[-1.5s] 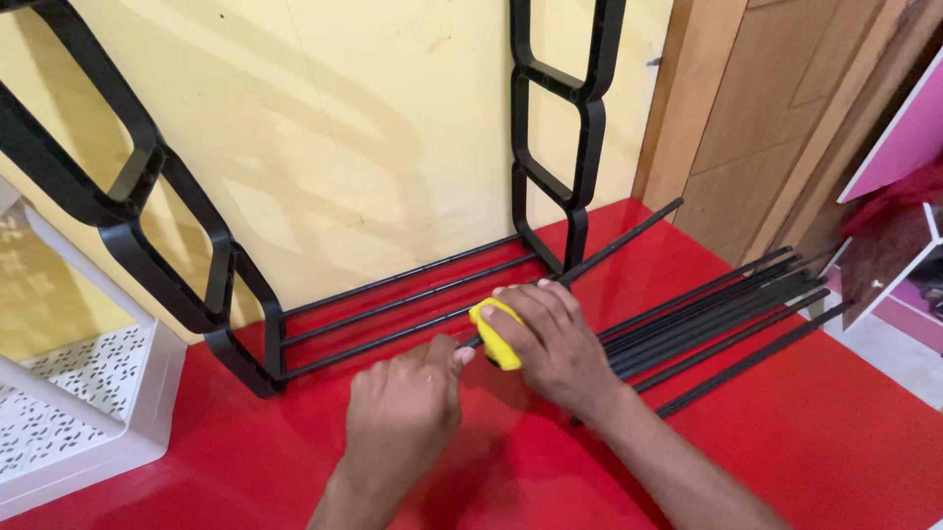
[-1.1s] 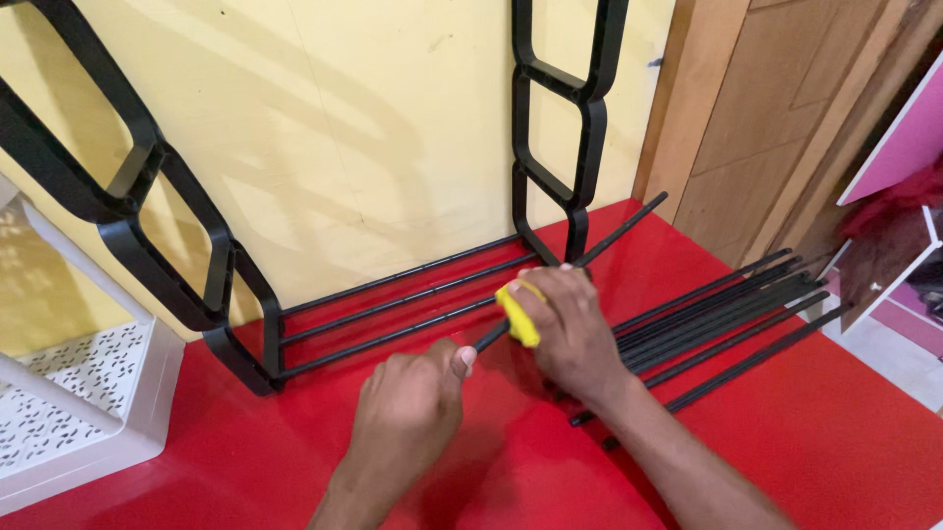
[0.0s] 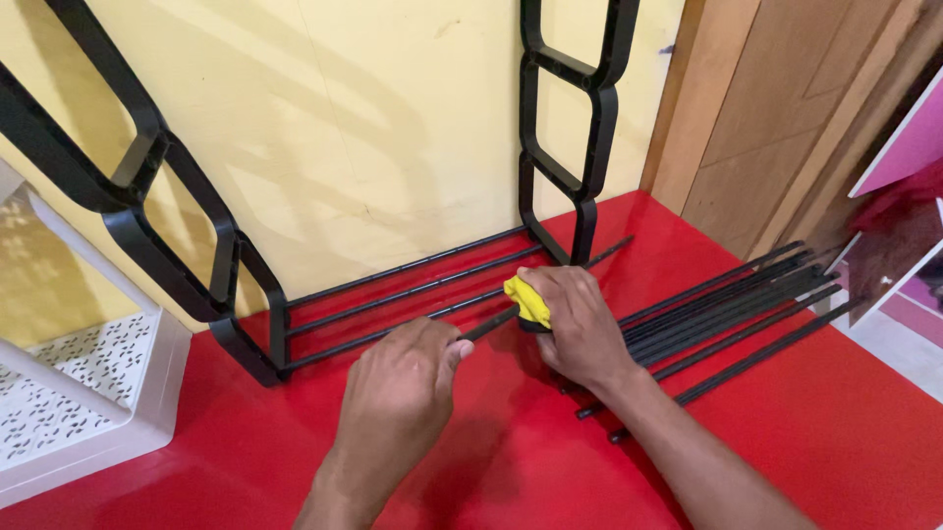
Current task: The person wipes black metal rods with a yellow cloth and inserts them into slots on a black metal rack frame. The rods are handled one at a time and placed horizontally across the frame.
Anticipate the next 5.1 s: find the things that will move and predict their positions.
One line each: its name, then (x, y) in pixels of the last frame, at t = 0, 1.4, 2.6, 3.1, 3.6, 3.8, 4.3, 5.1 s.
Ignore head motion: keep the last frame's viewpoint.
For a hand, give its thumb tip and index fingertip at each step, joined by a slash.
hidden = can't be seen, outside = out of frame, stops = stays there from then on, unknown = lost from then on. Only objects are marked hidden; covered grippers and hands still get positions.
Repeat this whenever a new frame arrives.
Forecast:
yellow cloth with black trim: (529, 302) (612, 268) (551, 338) (492, 335) (488, 328) (502, 315) (486, 331) (485, 333)
black metal rod: (525, 303) (611, 239) (535, 286) (552, 290) (549, 285) (553, 287) (543, 289) (540, 287)
left hand: (467, 344)/(452, 341) (452, 331)/(436, 295) (440, 320)/(439, 298) (470, 347)/(459, 291) (468, 343)/(453, 281) (469, 345)/(448, 282) (462, 344)/(449, 287) (456, 335)/(445, 305)
right hand: (539, 314)/(522, 266) (597, 253)/(621, 221) (544, 330)/(534, 304) (497, 349)/(496, 322) (503, 349)/(495, 315) (520, 336)/(505, 299) (498, 349)/(498, 320) (495, 353)/(494, 328)

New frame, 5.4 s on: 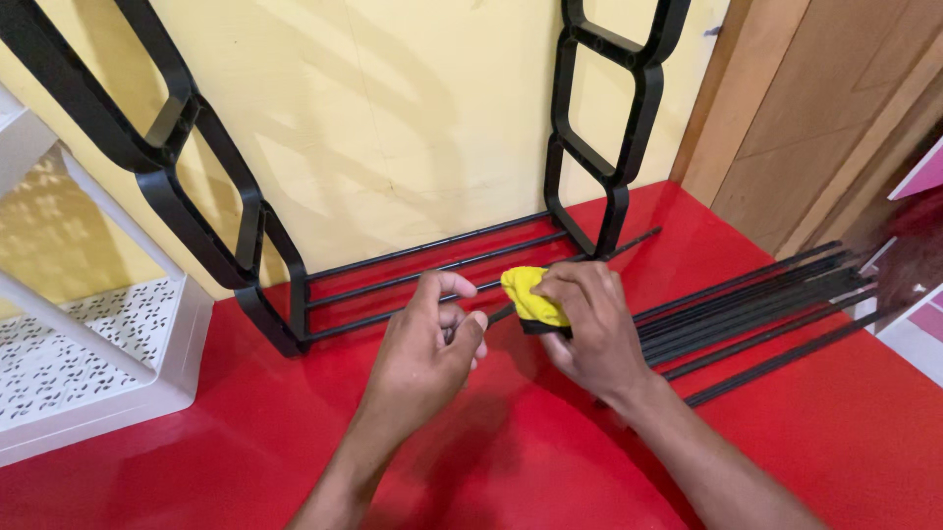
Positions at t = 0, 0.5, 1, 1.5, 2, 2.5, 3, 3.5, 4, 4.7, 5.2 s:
yellow cloth with black trim: (533, 297) (541, 291) (514, 309) (506, 314) (504, 320) (532, 298) (521, 307) (573, 290) (574, 273) (523, 309) (528, 305)
black metal rod: (567, 277) (562, 281) (559, 283) (550, 291) (554, 293) (578, 266) (569, 272) (601, 270) (533, 293) (514, 304) (508, 308)
left hand: (481, 316)/(469, 294) (478, 323)/(476, 305) (493, 329)/(470, 331) (479, 355)/(464, 333) (470, 352)/(464, 344) (486, 329)/(469, 340) (478, 315)/(453, 344) (479, 342)/(481, 348) (480, 325)/(472, 329) (490, 332)/(486, 307) (475, 331)/(468, 324)
right hand: (541, 321)/(541, 286) (549, 312)/(549, 279) (529, 332)/(524, 297) (530, 342)/(510, 301) (529, 349)/(503, 308) (546, 330)/(528, 302) (530, 328)/(515, 308) (573, 289)/(578, 260) (589, 286)/(571, 237) (539, 323)/(523, 276) (552, 313)/(529, 270)

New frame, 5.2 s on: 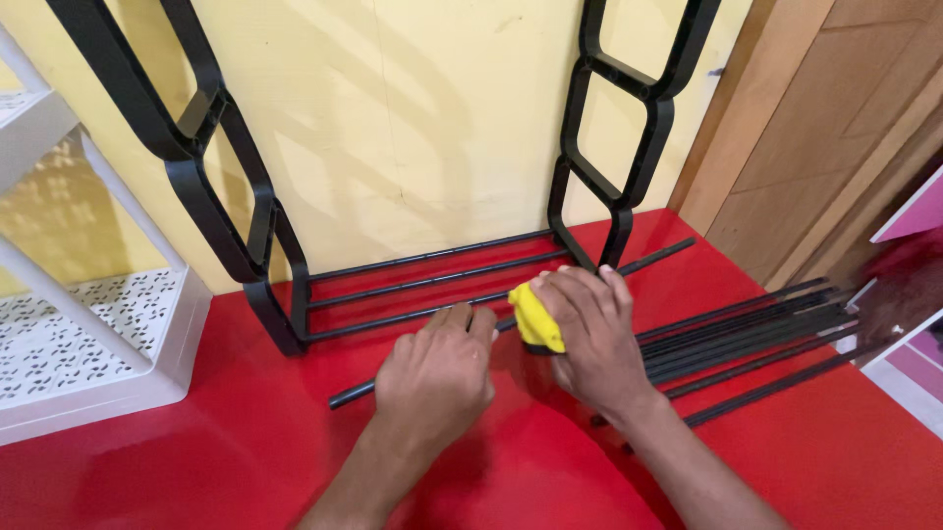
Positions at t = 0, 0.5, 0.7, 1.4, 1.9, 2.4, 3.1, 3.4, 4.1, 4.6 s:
yellow cloth with black trim: (536, 318) (540, 314) (554, 304) (595, 282) (608, 278) (629, 269) (603, 280) (640, 262) (591, 308) (607, 298)
black metal rod: (517, 319) (509, 322) (493, 324) (468, 332) (459, 336) (448, 337) (429, 344) (420, 342) (432, 255) (427, 176)
left hand: (485, 340)/(479, 333) (498, 339)/(489, 329) (490, 340)/(482, 322) (481, 344)/(483, 312) (493, 329)/(480, 326) (488, 329)/(475, 323) (462, 345)/(484, 301) (455, 346)/(471, 304) (480, 228)/(467, 220) (449, 178)/(463, 165)
right hand: (558, 328)/(540, 283) (551, 323)/(545, 283) (576, 312)/(558, 270) (595, 291)/(599, 246) (614, 288)/(613, 243) (621, 285)/(634, 237) (602, 296)/(608, 248) (641, 285)/(649, 233) (584, 305)/(598, 256) (634, 278)/(648, 242)

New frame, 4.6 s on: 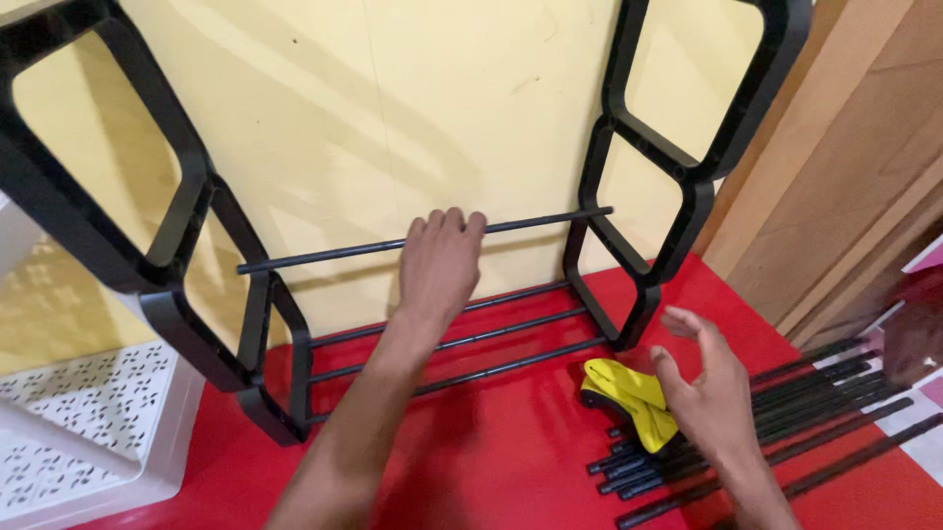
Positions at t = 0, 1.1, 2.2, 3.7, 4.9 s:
black metal rod: (433, 240) (413, 255) (413, 260) (415, 243) (442, 242)
left hand: (458, 246)/(472, 230) (447, 257)/(458, 238) (455, 261)/(470, 235) (224, 343)/(255, 342) (219, 338)/(256, 338)
right hand: (659, 352)/(674, 313) (601, 243)/(588, 236) (605, 244)/(582, 221) (396, 324)/(378, 305) (317, 276)/(286, 267)

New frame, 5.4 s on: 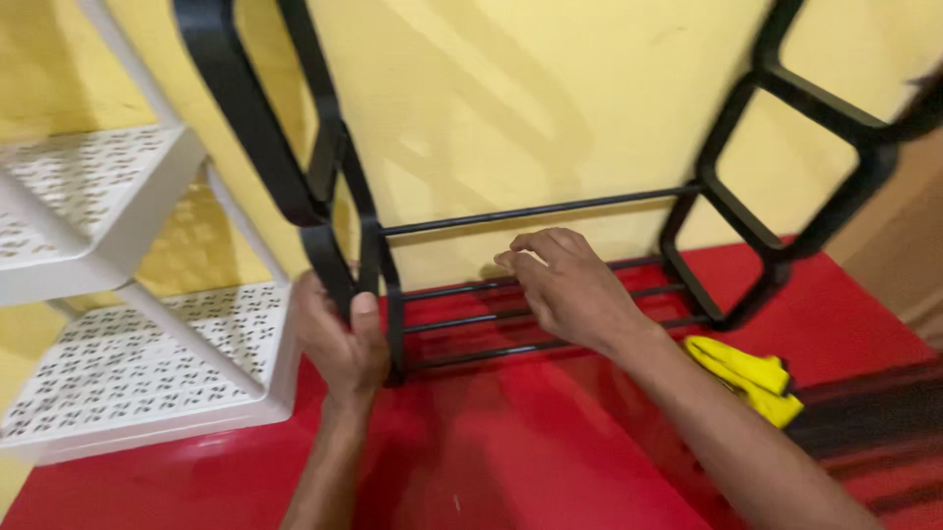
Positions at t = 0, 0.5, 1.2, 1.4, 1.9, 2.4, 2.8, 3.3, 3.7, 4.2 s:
yellow cloth with black trim: (746, 378) (739, 372) (829, 366) (853, 363) (827, 363) (759, 379) (724, 385) (738, 394) (726, 399) (724, 398)
black metal rod: hidden hidden (896, 399) (898, 394) (812, 367) (794, 373) (801, 369) stops
left hand: (363, 293)/(340, 268) (567, 371)/(576, 361) (725, 421)/(720, 402) (720, 412)/(714, 401) (649, 355)/(652, 348) (634, 366)/(633, 349) (668, 388)/(665, 371) (670, 397)/(664, 367) (675, 400)/(669, 366) (676, 402)/(670, 361)
right hand: (530, 283)/(504, 260) (724, 387)/(737, 339) (843, 357)/(830, 336) (867, 350)/(854, 335) (828, 353)/(839, 328) (759, 361)/(753, 336) (734, 410)/(738, 371) (751, 415)/(749, 390) (745, 416)/(741, 393) (742, 421)/(732, 392)

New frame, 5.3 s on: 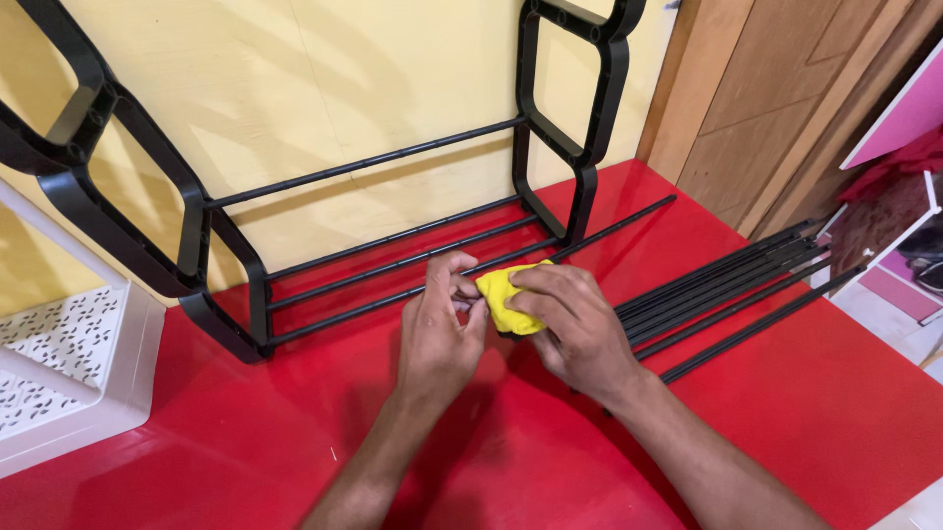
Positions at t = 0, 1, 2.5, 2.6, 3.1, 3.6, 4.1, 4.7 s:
yellow cloth with black trim: (513, 299) (536, 276) (520, 289) (543, 272) (529, 283) (509, 303) (513, 289) (538, 273)
black metal rod: (572, 250) (566, 249) (568, 251) (557, 257) (562, 266) (567, 270) (561, 264) (541, 273)
left hand: (487, 301)/(470, 258) (485, 295)/(481, 285) (480, 301)/(485, 295) (477, 304)/(491, 299) (476, 308)/(478, 311) (478, 323)/(474, 309) (473, 323)/(471, 309) (468, 323)/(462, 317)
right hand: (526, 324)/(521, 301) (549, 299)/(540, 272) (547, 312)/(532, 285) (559, 293)/(547, 262) (552, 306)/(536, 277) (539, 328)/(516, 301) (543, 310)/(524, 282) (559, 293)/(543, 263)

